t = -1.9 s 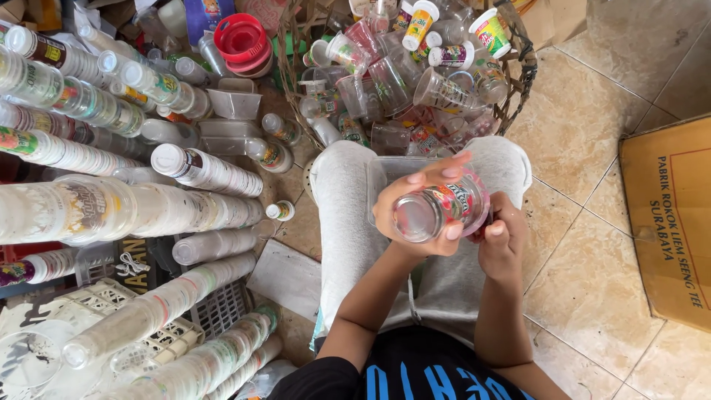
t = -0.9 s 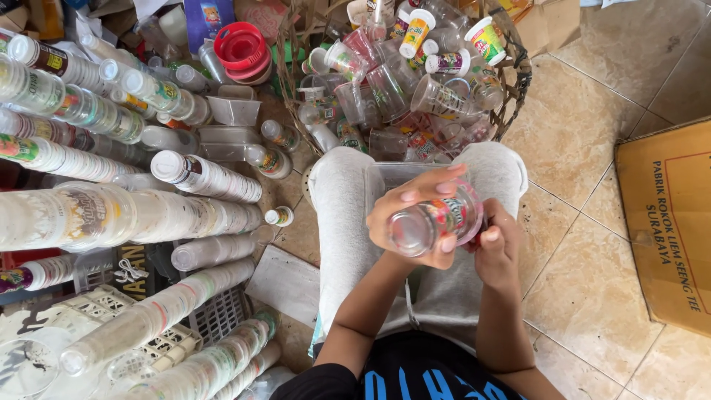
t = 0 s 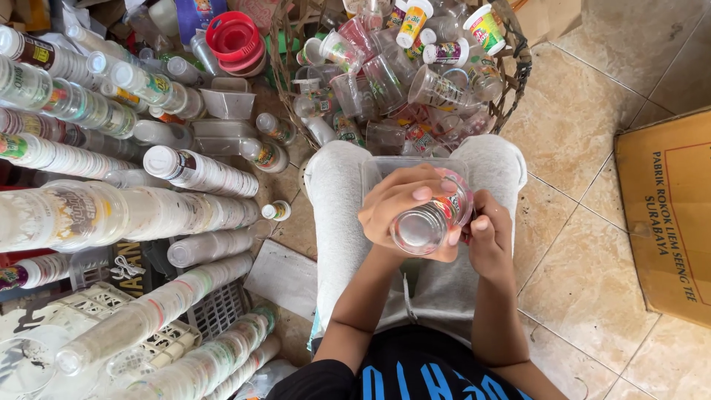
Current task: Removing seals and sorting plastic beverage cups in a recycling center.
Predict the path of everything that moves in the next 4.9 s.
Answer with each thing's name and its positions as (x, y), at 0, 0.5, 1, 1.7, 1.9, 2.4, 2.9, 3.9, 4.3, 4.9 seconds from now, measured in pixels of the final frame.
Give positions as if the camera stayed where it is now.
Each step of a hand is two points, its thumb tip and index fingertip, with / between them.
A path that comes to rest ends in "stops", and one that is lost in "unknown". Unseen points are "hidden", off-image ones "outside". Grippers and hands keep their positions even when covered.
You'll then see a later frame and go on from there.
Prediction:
clear printed plastic cup with pink rim: (434, 214) (431, 211) (425, 211) (407, 202) (399, 200) (393, 200) (402, 195) (390, 189) (397, 187) (414, 197)
red utility knife: (467, 231) (467, 232) (469, 230) (452, 232) (450, 223) (438, 225) (451, 216) (438, 217) (439, 225) (461, 216)
left hand: (469, 231)/(432, 193) (462, 222)/(427, 184) (469, 244)/(411, 170) (437, 220)/(380, 168) (415, 204)/(365, 176) (402, 201)/(359, 176) (410, 194)/(371, 166) (385, 185)/(359, 160) (410, 185)/(374, 155) (446, 223)/(419, 169)
right hand: (481, 219)/(462, 223) (484, 216)/(462, 221) (479, 227)/(462, 222) (441, 241)/(441, 222) (443, 227)/(440, 220) (450, 212)/(438, 215) (452, 218)/(441, 219) (430, 217)/(430, 213) (443, 220)/(436, 223) (449, 212)/(445, 206)

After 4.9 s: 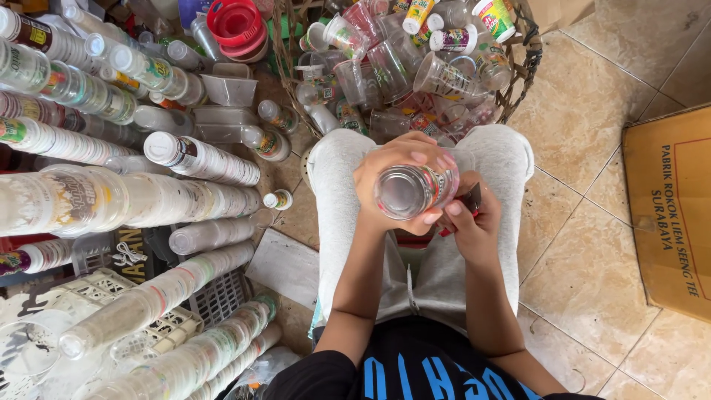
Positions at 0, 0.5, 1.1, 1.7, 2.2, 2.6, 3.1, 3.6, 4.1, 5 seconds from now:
clear printed plastic cup with pink rim: (418, 187) (420, 182) (408, 199) (408, 203) (415, 189) (395, 193) (395, 193) (393, 192) (401, 170) (399, 160)
red utility knife: (464, 207) (477, 215) (456, 226) (450, 228) (460, 218) (444, 225) (442, 227) (435, 231) (438, 209) (433, 203)
left hand: (450, 214)/(424, 158) (455, 215)/(420, 151) (425, 195)/(382, 169) (427, 204)/(382, 175) (453, 215)/(388, 159) (377, 211)/(360, 165) (375, 213)/(360, 167) (368, 206)/(356, 163) (384, 166)/(375, 137) (367, 146)/(373, 126)
right hand: (452, 203)/(449, 197) (454, 205)/(450, 210) (445, 237)/(444, 220) (467, 218)/(445, 213) (460, 225)/(444, 215) (429, 234)/(430, 215) (430, 234)/(429, 225) (421, 240)/(419, 221) (429, 210)/(425, 207) (417, 201)/(420, 199)

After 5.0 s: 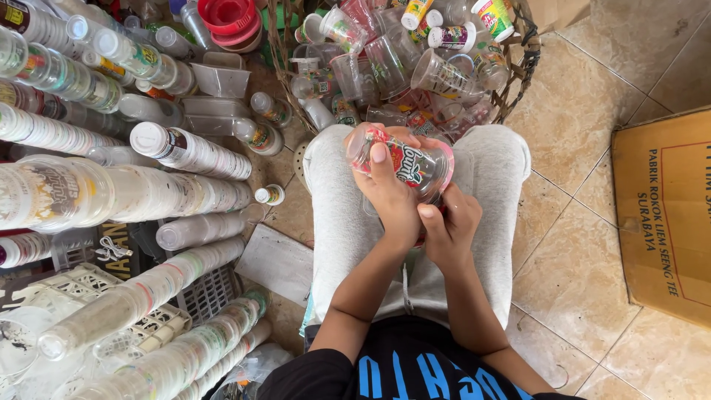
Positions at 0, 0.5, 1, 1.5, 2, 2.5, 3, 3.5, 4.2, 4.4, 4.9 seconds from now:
clear printed plastic cup with pink rim: (402, 162) (398, 161) (405, 163) (408, 167) (403, 166) (412, 175) (384, 168) (405, 165) (403, 202) (404, 204) (403, 209)
red utility knife: (435, 207) (436, 207) (445, 206) (445, 205) (439, 204) (468, 204) (471, 197) (470, 202) (463, 240) stops
left hand: (371, 148)/(376, 127) (364, 147)/(374, 128) (371, 147)/(382, 132) (378, 154)/(385, 136) (374, 154)/(380, 129) (441, 201)/(410, 155) (408, 185)/(373, 141) (435, 182)/(385, 138) (416, 197)/(365, 164) (415, 197)/(366, 166) (413, 203)/(361, 174)
right hand: (419, 205)/(422, 203) (417, 205)/(419, 194) (427, 203)/(426, 198) (435, 201)/(433, 202) (450, 198)/(438, 209) (452, 178)/(446, 182) (436, 183)/(439, 186) (456, 183)/(451, 196) (446, 257)/(448, 230) (441, 261)/(442, 229) (444, 255)/(447, 227)

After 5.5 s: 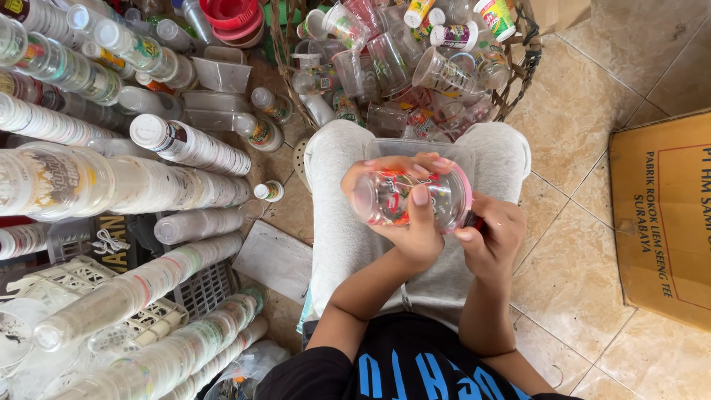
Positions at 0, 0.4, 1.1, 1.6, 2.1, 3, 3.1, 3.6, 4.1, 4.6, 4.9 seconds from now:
clear printed plastic cup with pink rim: (412, 197) (419, 196) (421, 194) (438, 195) (436, 194) (424, 185) (427, 184) (427, 180) (413, 188) (409, 176) (415, 175)
red utility knife: (473, 221) (476, 217) (473, 220) (484, 224) (475, 225) (467, 217) (469, 216) (468, 219) (464, 214) (453, 213) (455, 212)
left hand: (428, 187)/(379, 160) (430, 185)/(385, 163) (438, 192)/(394, 161) (467, 197)/(417, 160) (465, 195)/(420, 162) (451, 188)/(415, 153) (456, 190)/(415, 149) (451, 184)/(399, 145) (439, 179)/(386, 160) (444, 155)/(379, 138) (440, 158)/(386, 141)
right hand: (455, 233)/(457, 215) (463, 227)/(462, 217) (465, 226)/(463, 224) (485, 222)/(472, 218) (482, 220)/(468, 219) (467, 215)/(460, 221) (469, 216)/(462, 217) (458, 228)/(456, 217) (457, 216)/(451, 216) (456, 206)/(445, 205) (454, 209)/(444, 209)

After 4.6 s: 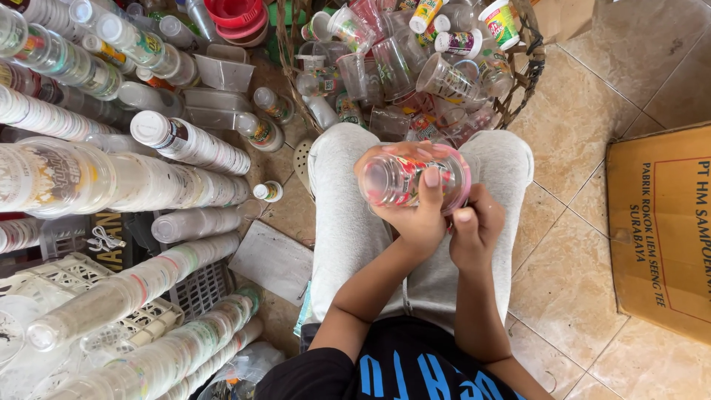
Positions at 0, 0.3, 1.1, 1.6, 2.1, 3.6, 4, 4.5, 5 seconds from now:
clear printed plastic cup with pink rim: (416, 180) (421, 179) (436, 182) (441, 188) (441, 186) (448, 199) (452, 210) (442, 199) (454, 207)
red utility knife: (458, 217) (460, 216) (463, 221) (471, 220) (489, 222) (494, 226) (498, 222) (481, 227) (496, 217)
left hand: (452, 159)/(385, 140) (448, 162)/(392, 143) (472, 175)/(418, 159) (472, 183)/(429, 156) (457, 191)/(435, 143) (473, 225)/(471, 185) (476, 235)/(473, 197) (472, 217)/(458, 182) (484, 218)/(459, 188)
right hand: (461, 209)/(449, 208) (459, 212)/(448, 212) (487, 185)/(464, 200) (501, 190)/(476, 203) (484, 232)/(473, 219) (498, 239)/(476, 222) (511, 228)/(477, 217) (490, 232)/(464, 229) (511, 215)/(476, 205)

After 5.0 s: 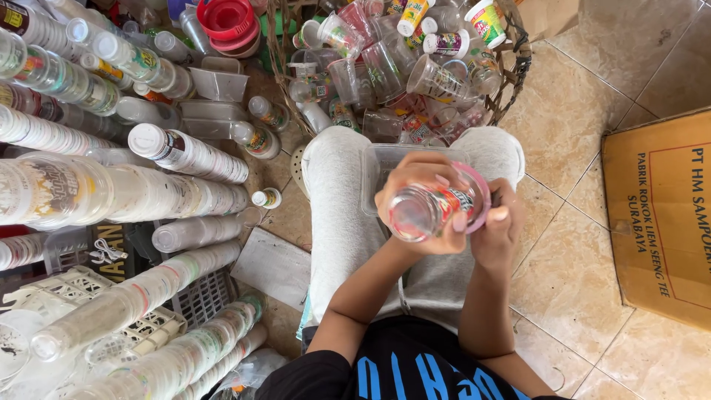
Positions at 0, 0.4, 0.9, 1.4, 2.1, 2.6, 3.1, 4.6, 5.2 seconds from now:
clear printed plastic cup with pink rim: (439, 206) (428, 201) (430, 189) (418, 185) (418, 185) (413, 187) (404, 195) (428, 197) (408, 180)
red utility knife: (485, 214) (479, 216) (474, 219) (463, 217) (470, 209) (474, 203) (467, 214) (482, 209) (475, 202)
left hand: (468, 215)/(444, 187) (458, 208)/(431, 177) (455, 194)/(436, 165) (442, 186)/(426, 159) (440, 185)/(422, 159) (445, 201)/(426, 166) (434, 212)/(412, 183) (464, 204)/(450, 181) (420, 197)/(413, 158)
right hand: (500, 212)/(466, 204) (481, 221)/(463, 220) (483, 223)/(463, 221) (469, 220)/(455, 224) (494, 190)/(464, 198) (455, 185)/(454, 185) (469, 193)/(462, 196) (459, 194)/(455, 194) (453, 182)/(449, 182)

